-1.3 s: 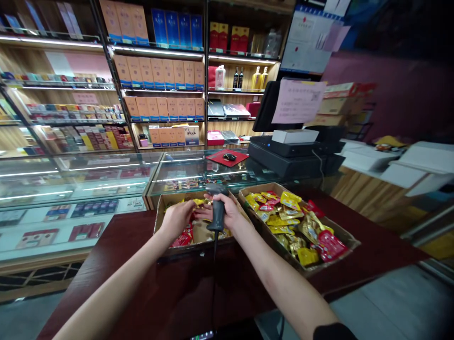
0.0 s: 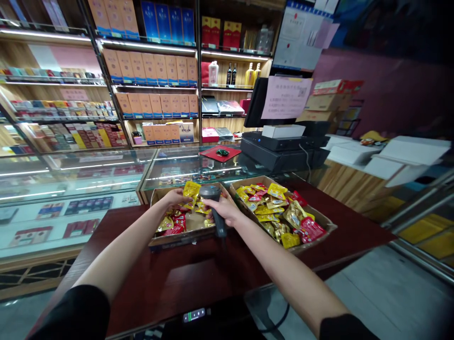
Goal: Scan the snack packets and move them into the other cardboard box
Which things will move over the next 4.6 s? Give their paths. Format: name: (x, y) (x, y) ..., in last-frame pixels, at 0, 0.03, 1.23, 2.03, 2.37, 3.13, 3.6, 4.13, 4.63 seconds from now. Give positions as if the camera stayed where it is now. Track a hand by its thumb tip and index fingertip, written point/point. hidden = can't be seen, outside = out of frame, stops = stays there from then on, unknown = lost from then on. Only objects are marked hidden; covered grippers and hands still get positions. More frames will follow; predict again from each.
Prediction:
gray handheld barcode scanner: (215, 205) (214, 206) (207, 221) (208, 220) (208, 220) (284, 194) (306, 202) (218, 201) (191, 214)
small yellow snack packet: (192, 191) (192, 191) (198, 188) (198, 187) (198, 187) (257, 188) (277, 191) stops
left hand: (196, 200)/(189, 196) (196, 199)/(190, 196) (201, 187)/(194, 190) (201, 189)/(197, 188) (201, 190)/(197, 188) (265, 192)/(263, 190) (272, 194)/(267, 192) (188, 191)/(187, 189) (174, 215)/(171, 209)
right hand: (202, 201)/(204, 203) (201, 202)/(204, 205) (195, 216)/(200, 222) (198, 215)/(201, 222) (198, 214)/(200, 219) (276, 187)/(278, 189) (301, 195)/(299, 192) (211, 196)/(211, 194) (185, 206)/(184, 207)

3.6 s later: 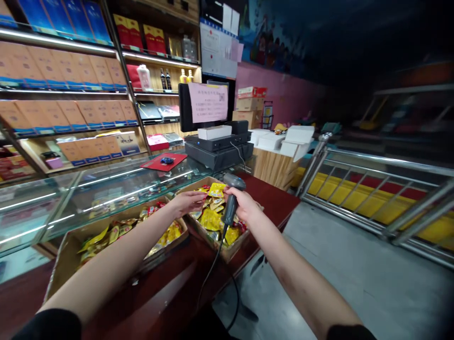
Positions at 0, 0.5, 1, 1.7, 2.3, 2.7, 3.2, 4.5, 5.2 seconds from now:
gray handheld barcode scanner: (232, 196) (150, 223) (118, 250) (159, 223) (154, 224) (137, 237) (121, 254) (128, 245) (213, 191)
gold foil snack packet: hidden hidden hidden (151, 210) (147, 216) (137, 214) (136, 215) (137, 214) (201, 189)
left hand: (205, 197)/(204, 195) (110, 222)/(113, 218) (101, 257)/(96, 251) (136, 223)/(131, 213) (135, 225)/(136, 217) (129, 220)/(125, 214) (129, 224)/(127, 215) (132, 225)/(132, 216) (202, 191)/(200, 190)
right hand: (226, 191)/(226, 189) (140, 220)/(141, 217) (107, 244)/(106, 246) (155, 217)/(153, 212) (150, 219)/(148, 216) (121, 234)/(129, 235) (99, 256)/(112, 256) (111, 247)/(120, 244) (204, 186)/(206, 187)

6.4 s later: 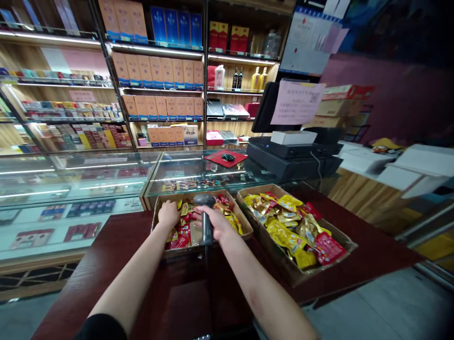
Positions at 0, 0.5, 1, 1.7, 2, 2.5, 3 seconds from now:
gray handheld barcode scanner: (206, 215) (216, 215) (217, 214) (222, 212) (214, 223) (205, 244) (206, 244)
small yellow snack packet: (177, 205) (188, 199) (197, 208) (198, 193) (199, 192) (202, 195) (201, 196)
left hand: (179, 210)/(178, 206) (185, 194)/(185, 194) (202, 203)/(198, 200) (201, 199)/(201, 193) (200, 198)/(199, 196) (201, 200)/(201, 198) (201, 201)/(201, 199)
right hand: (198, 208)/(198, 208) (209, 207)/(208, 207) (213, 206)/(208, 204) (211, 201)/(211, 201) (202, 217)/(204, 222) (195, 237)/(198, 239) (195, 239)/(197, 243)

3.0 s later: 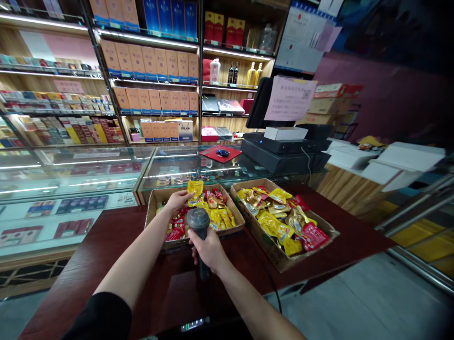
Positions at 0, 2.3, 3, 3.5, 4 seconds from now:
gray handheld barcode scanner: (199, 234) hidden (201, 200) (215, 203) (220, 205)
left hand: (196, 195)/(196, 193) (175, 209)/(177, 202) (189, 200)/(193, 202) (196, 203)/(193, 201) (194, 194)/(193, 194)

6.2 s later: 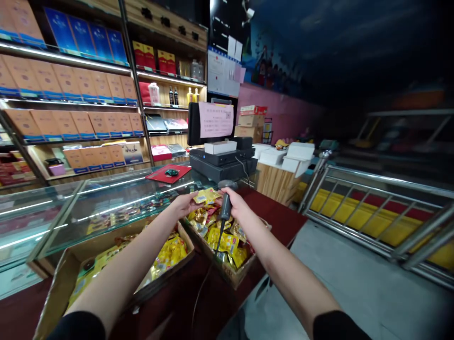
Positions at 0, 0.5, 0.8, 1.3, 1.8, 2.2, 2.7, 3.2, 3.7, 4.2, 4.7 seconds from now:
gray handheld barcode scanner: (226, 198) (224, 198) (182, 218) (142, 250) (149, 244) (154, 237) (167, 233) (163, 249) (140, 284) (132, 288) (132, 287)
long yellow snack packet: hidden hidden hidden hidden (120, 231) (134, 241) (145, 233) (144, 234) (149, 239) (147, 234) (145, 235)
left hand: (197, 193)/(199, 194) (180, 197)/(180, 199) (133, 213)/(135, 213) (119, 260)/(123, 248) (112, 239)/(118, 232) (123, 245)/(132, 237) (132, 235)/(135, 234) (130, 235)/(131, 233) (135, 240)/(137, 239) (132, 235)/(133, 234) (131, 236)/(134, 233)
right hand: (220, 192)/(219, 192) (218, 191)/(217, 192) (175, 206)/(174, 208) (137, 240)/(132, 245) (145, 237)/(140, 239) (144, 233)/(141, 230) (160, 227)/(159, 225) (153, 244)/(154, 241) (121, 281)/(130, 289) (112, 284)/(121, 297) (113, 283)/(123, 295)

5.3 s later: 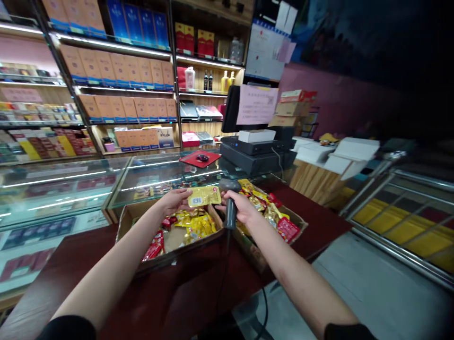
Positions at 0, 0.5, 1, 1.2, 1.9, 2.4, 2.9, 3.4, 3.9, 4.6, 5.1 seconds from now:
gray handheld barcode scanner: (231, 202) (272, 188) (217, 199) (191, 214) (182, 221) (191, 205) (187, 212) (181, 243) (173, 250) stops
long yellow snack packet: (204, 196) (246, 186) stops
gold foil snack packet: hidden hidden hidden hidden (163, 202) (173, 205) (165, 205) stops
left hand: (194, 193)/(195, 192) (234, 181)/(232, 178) (174, 187)/(174, 185) (160, 201)/(160, 199) (160, 208)/(153, 202) (169, 212)/(173, 210) (167, 210)/(168, 206) (168, 211)/(165, 209) (168, 208)/(166, 205) stops
right hand: (225, 196)/(225, 193) (267, 180)/(268, 180) (212, 192)/(211, 190) (186, 209)/(185, 206) (178, 216)/(173, 213) (184, 200)/(180, 197) (179, 207)/(178, 204) (168, 236)/(172, 241) (159, 249)/(165, 252) (162, 245)/(165, 253) (164, 242)/(167, 251)

